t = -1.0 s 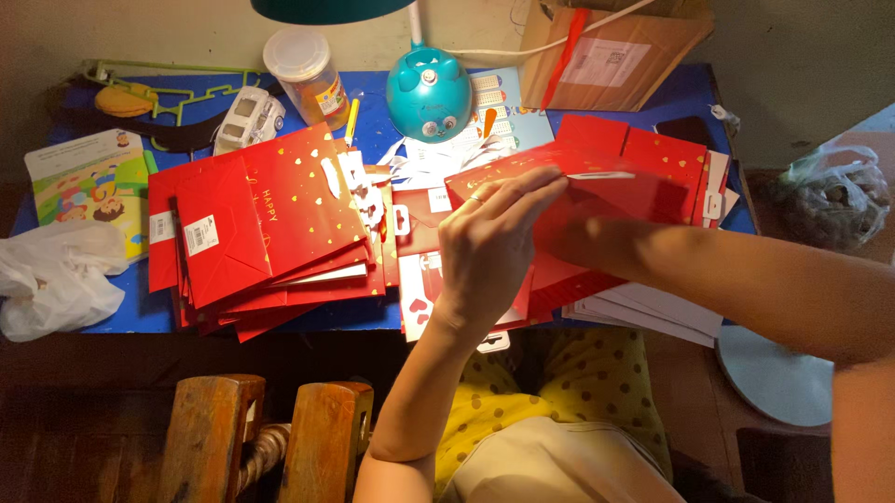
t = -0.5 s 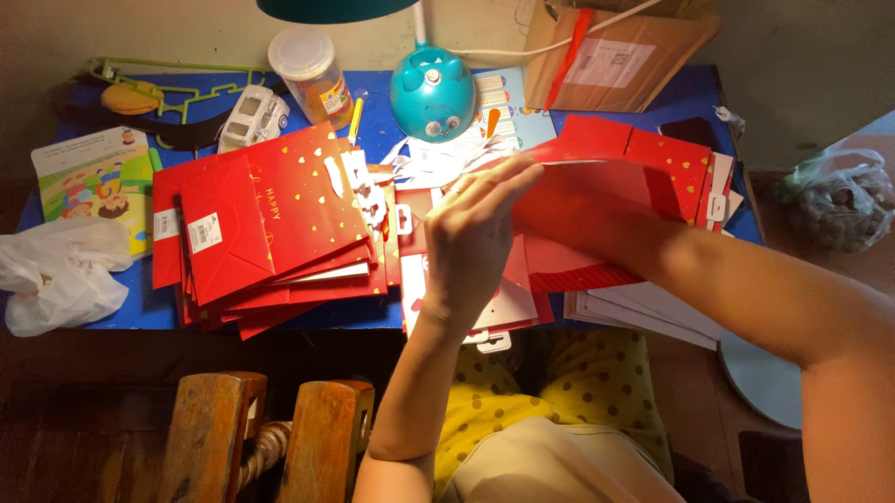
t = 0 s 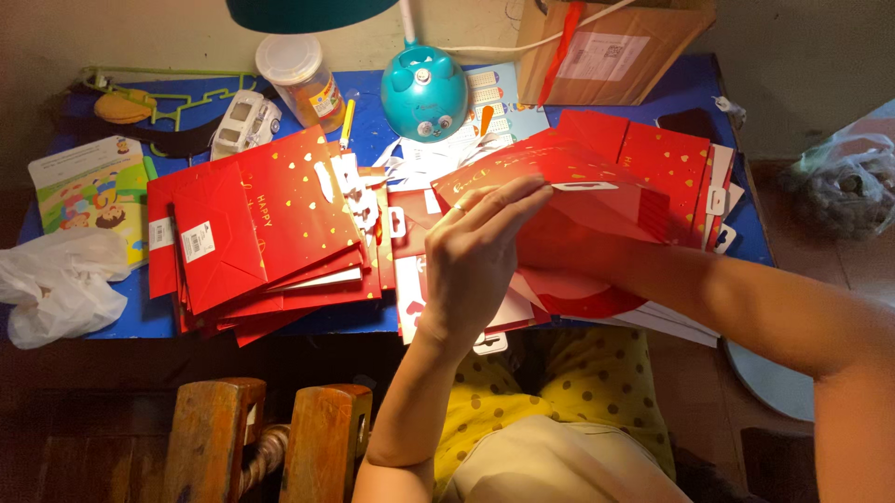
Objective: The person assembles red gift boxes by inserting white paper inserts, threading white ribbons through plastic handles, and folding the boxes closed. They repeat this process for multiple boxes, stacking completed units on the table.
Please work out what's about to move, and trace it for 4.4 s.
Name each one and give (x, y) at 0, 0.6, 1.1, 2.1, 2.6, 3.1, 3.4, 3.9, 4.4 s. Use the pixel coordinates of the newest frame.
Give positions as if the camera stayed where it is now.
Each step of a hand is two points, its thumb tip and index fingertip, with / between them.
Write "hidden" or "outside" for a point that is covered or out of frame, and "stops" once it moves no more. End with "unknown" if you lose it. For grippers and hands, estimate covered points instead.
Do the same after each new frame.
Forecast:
red gift bag with gold hearts: (552, 228) (530, 174) (539, 158) (524, 163) (539, 212) (499, 258) (491, 261) (485, 249) (469, 259)
left hand: (517, 218)/(544, 187) (450, 166)/(440, 131) (483, 179)/(421, 125) (485, 216)/(465, 180) (452, 222)/(465, 203) (451, 224)/(467, 214) (521, 232)/(500, 194) (503, 226)/(520, 193) (508, 244)/(492, 211)
right hand: (531, 208)/(532, 192) (546, 251)/(535, 175) (593, 173)/(703, 92) (565, 206)/(570, 163) (578, 197)/(574, 179) (543, 217)/(536, 201) (550, 216)/(535, 204) (560, 217)/(542, 212) (593, 208)/(585, 193)

